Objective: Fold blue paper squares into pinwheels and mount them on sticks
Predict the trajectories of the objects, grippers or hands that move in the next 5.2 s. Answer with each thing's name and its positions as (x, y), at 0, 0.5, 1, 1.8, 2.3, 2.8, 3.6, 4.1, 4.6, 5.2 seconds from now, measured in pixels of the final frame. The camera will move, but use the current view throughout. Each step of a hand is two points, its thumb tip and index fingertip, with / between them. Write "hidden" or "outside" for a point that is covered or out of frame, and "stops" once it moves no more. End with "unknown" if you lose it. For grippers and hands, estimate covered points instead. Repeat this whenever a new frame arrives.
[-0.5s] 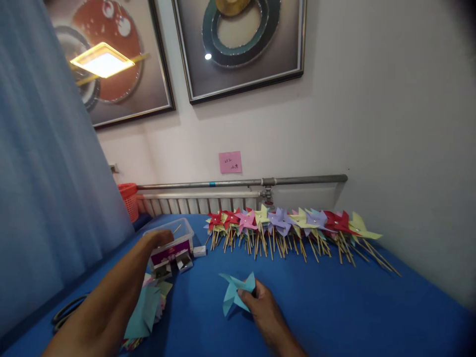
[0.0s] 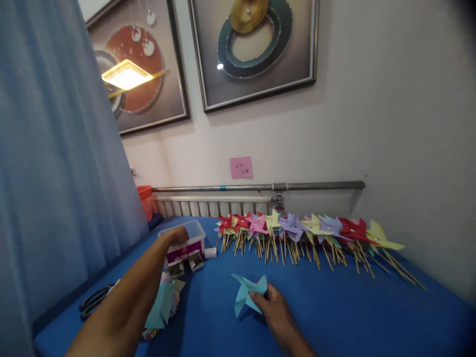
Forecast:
light blue paper pinwheel: (249, 293) (249, 293) (249, 290) (254, 285) (265, 273) (265, 278) (279, 267) (275, 269) (261, 280) (261, 278)
thin wooden stick: hidden hidden (180, 210) (230, 261) (240, 267) (233, 278) (257, 290) (231, 277) (229, 275) hidden
right hand: (249, 287)/(247, 286) (249, 288)/(250, 289) (250, 286)/(249, 286) (251, 282)/(254, 280) (262, 276)/(272, 279) (260, 277)/(269, 280) (275, 266)/(281, 270) (270, 269)/(279, 272) (258, 279)/(268, 283) (256, 278)/(263, 275)

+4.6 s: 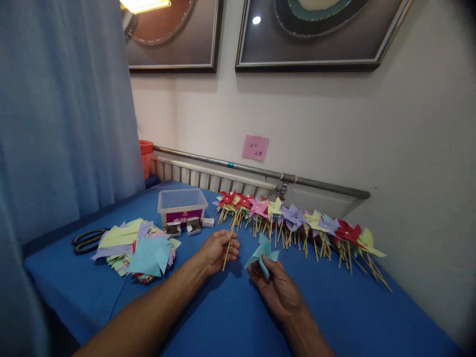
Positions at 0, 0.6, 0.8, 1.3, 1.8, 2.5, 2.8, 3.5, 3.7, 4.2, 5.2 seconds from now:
thin wooden stick: (229, 245) hidden hidden hidden hidden hidden hidden hidden hidden hidden (249, 264)
left hand: (234, 232)/(235, 234) (243, 263)/(247, 268) (242, 263)/(243, 271) (245, 263)/(243, 271) (241, 264)/(244, 271) (242, 264)/(243, 271) (242, 265)/(244, 272) (243, 265)/(243, 271) (245, 264)/(244, 272) (247, 262)/(244, 271) (246, 266)/(246, 270)
right hand: (261, 255)/(267, 259) (257, 253)/(262, 252) (257, 252)/(261, 251) (259, 252)/(262, 253) (259, 253)/(259, 255) (258, 254)/(259, 254) (257, 254)/(260, 255) (259, 253)/(262, 253) (260, 252)/(262, 252) (260, 252)/(260, 252) (267, 250)/(268, 251)

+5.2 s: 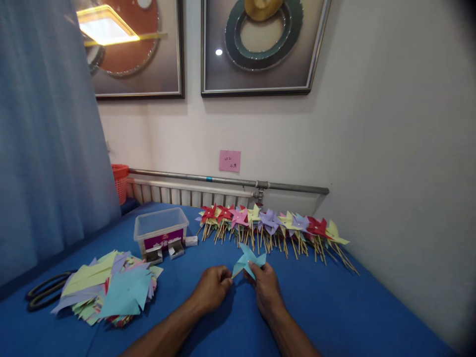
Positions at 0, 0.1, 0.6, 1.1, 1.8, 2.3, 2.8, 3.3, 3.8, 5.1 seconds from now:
light blue paper pinwheel: (249, 261) (253, 259) (243, 239) (242, 236) (229, 241) (232, 241) (223, 237) (227, 235) (236, 233) (334, 232)
thin wooden stick: (234, 277) (237, 274) (231, 261) (235, 263) (229, 273) (231, 272) (224, 267) (228, 265) (237, 264) (345, 257)
left hand: (230, 280)/(231, 285) (229, 281)/(230, 285) (222, 270)/(223, 275) (237, 274)/(228, 279) (226, 257)/(219, 265) (231, 264)/(224, 270) (229, 261)/(220, 268) (232, 267)/(223, 274) (231, 267)/(223, 277) (230, 279)/(227, 286)
right hand: (247, 259)/(249, 259) (250, 259)/(255, 256) (254, 253)/(254, 258) (232, 269)/(233, 278) (225, 274)/(230, 284) (227, 272)/(231, 282) (223, 280)/(228, 286) (226, 279)/(229, 285) (238, 273)/(238, 281) (351, 263)/(348, 269)

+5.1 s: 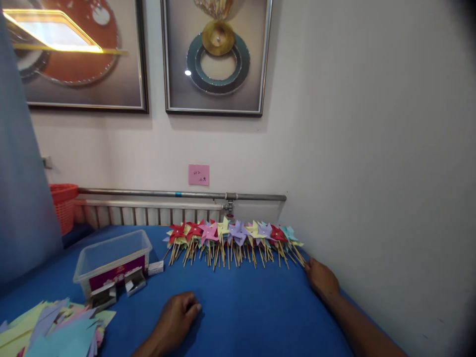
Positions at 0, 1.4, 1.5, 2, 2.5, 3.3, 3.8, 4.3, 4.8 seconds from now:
light blue paper square: (63, 340) (63, 340) (63, 340) (63, 340) outside (89, 319) (185, 286) (187, 296) (190, 293)
left hand: (197, 304)/(194, 314) (180, 298)/(182, 301) (174, 303)/(174, 308) outside/(78, 342) outside (96, 316)/(102, 318) (180, 272)/(176, 273) (185, 275)/(178, 280) (191, 283)/(190, 283)
right hand: (305, 262)/(304, 268) (186, 298)/(192, 319) (186, 298)/(193, 317) (186, 299)/(191, 318) (186, 300)/(192, 318) (181, 301)/(182, 317) (206, 276)/(208, 276) (192, 289)/(192, 285) (194, 285)/(195, 282)

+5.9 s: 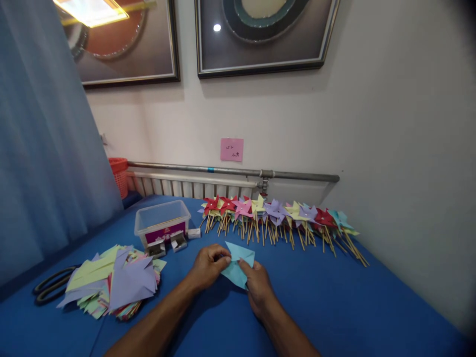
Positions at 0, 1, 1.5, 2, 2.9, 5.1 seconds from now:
left hand: (232, 260)/(231, 260) (230, 259)/(227, 259) (232, 259)/(223, 262) (231, 259)/(224, 262) (231, 262)/(223, 263) (229, 266)/(224, 267)

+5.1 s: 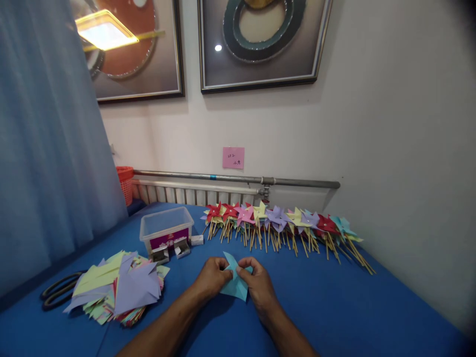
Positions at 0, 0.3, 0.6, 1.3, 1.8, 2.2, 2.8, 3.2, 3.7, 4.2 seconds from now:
light blue paper square: (235, 277) (235, 277) (235, 276) (236, 277) (233, 273) (234, 273) (226, 262) (233, 269) stops
left hand: (232, 273)/(227, 274) (234, 273)/(228, 274) (235, 273)/(228, 274) (238, 272)/(229, 275) (236, 266)/(226, 269) (236, 268)/(227, 269) (226, 258)/(219, 259) (233, 264)/(225, 267) stops

